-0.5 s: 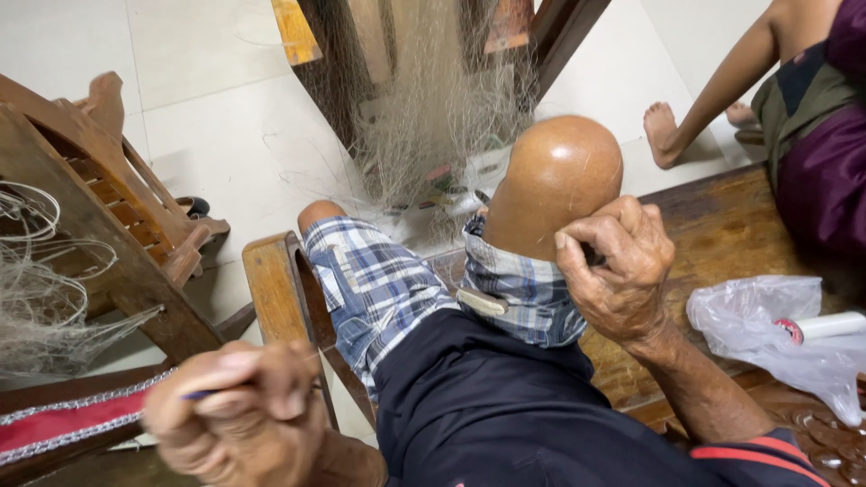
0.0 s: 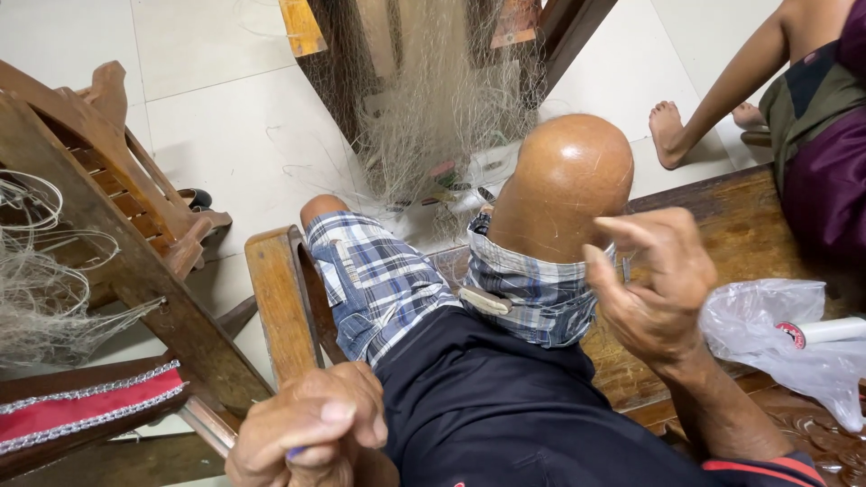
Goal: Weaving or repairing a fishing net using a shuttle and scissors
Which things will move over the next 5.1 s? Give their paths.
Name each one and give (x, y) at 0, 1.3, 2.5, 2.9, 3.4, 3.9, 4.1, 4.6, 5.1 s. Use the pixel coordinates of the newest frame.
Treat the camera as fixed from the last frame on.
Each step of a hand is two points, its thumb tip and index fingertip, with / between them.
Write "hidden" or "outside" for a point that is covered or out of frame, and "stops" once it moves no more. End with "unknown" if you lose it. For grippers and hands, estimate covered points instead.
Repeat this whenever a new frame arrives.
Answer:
blue netting shuttle: (295, 452) hidden (532, 240) (544, 244) (554, 247) (549, 246) (550, 244) (569, 243) (638, 259)
left hand: (320, 447)/(347, 414) (637, 478)/(676, 465) (516, 236)/(529, 237) (526, 239)/(537, 242) (532, 245)/(548, 234) (539, 250)/(538, 231) (541, 249)/(540, 233) (552, 263)/(545, 233) (551, 263)/(544, 232)
right hand: (592, 240)/(605, 225) (551, 288)/(551, 286) (581, 253)/(583, 260) (586, 243)/(584, 253) (573, 247)/(571, 249) (593, 249)/(623, 226) (589, 246)/(604, 241) (622, 255)/(633, 251) (727, 295)/(740, 276)

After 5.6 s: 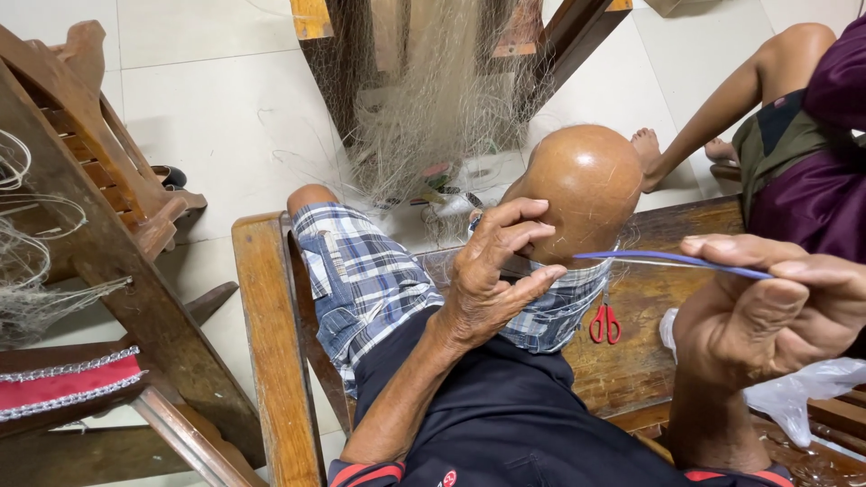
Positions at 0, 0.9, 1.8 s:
blue netting shuttle: (677, 260) (715, 292) (620, 269)
left hand: (561, 268)/(547, 229) (562, 254)/(553, 210) (558, 258)/(531, 202)
right hand: (792, 288)/(793, 273) (824, 268)/(805, 253) (579, 281)/(590, 253)

